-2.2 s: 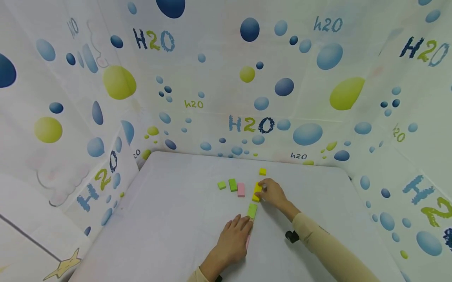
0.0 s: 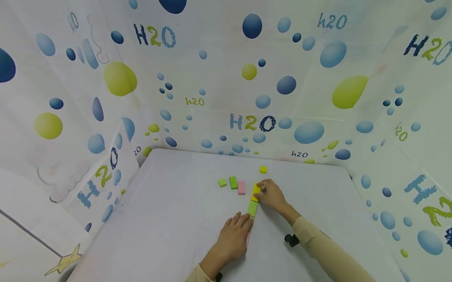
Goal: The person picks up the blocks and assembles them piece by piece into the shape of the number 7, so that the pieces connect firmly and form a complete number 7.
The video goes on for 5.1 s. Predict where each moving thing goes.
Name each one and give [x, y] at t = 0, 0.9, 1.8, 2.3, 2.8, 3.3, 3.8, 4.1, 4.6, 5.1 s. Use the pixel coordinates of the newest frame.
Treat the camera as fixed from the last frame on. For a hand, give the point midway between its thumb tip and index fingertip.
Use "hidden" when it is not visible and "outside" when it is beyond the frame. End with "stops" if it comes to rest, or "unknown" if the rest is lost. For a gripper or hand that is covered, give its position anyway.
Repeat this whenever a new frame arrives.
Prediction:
right hand: [251, 190] [250, 191] [250, 191] [251, 190] [254, 182] [260, 174] [261, 169] [260, 169] stops

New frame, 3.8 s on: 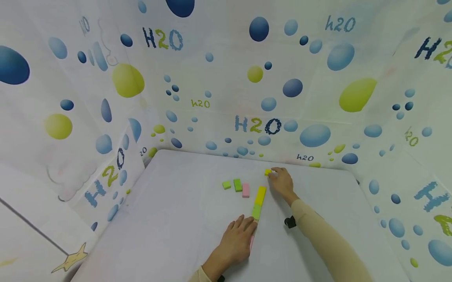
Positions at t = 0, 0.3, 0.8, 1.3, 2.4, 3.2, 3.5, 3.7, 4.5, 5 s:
small yellow square block: [268, 172] [267, 172] [267, 173] [268, 175] [265, 181] [263, 182] stops
right hand: [265, 172] [265, 172] [265, 174] [264, 175] [262, 180] [259, 182] stops

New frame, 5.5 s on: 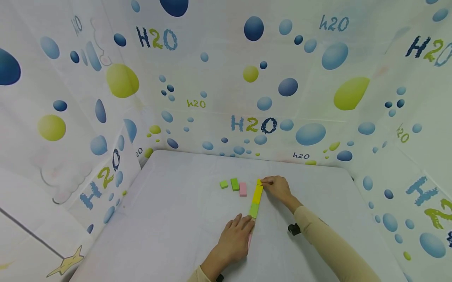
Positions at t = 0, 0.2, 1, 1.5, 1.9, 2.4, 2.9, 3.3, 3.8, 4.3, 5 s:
right hand: [256, 182] [256, 182] [255, 180] [254, 188] [253, 195] [250, 205] [248, 215] stops

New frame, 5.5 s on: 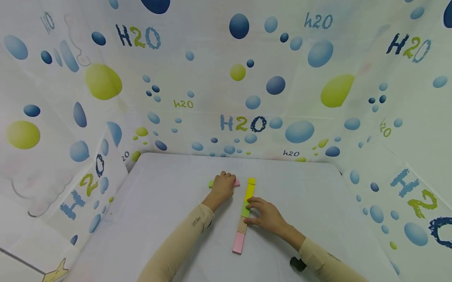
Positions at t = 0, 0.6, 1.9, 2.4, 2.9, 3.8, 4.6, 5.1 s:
left hand: [228, 183] [230, 180] [235, 179] [236, 179] [237, 178] [236, 179] [232, 177] [223, 182]

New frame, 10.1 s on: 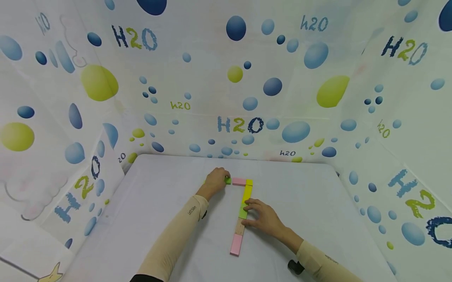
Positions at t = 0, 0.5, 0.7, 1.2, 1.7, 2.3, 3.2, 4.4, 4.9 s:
left hand: [221, 180] [222, 180] [222, 180] [223, 180] [223, 180] [220, 181] [208, 184] [203, 185] [203, 184]

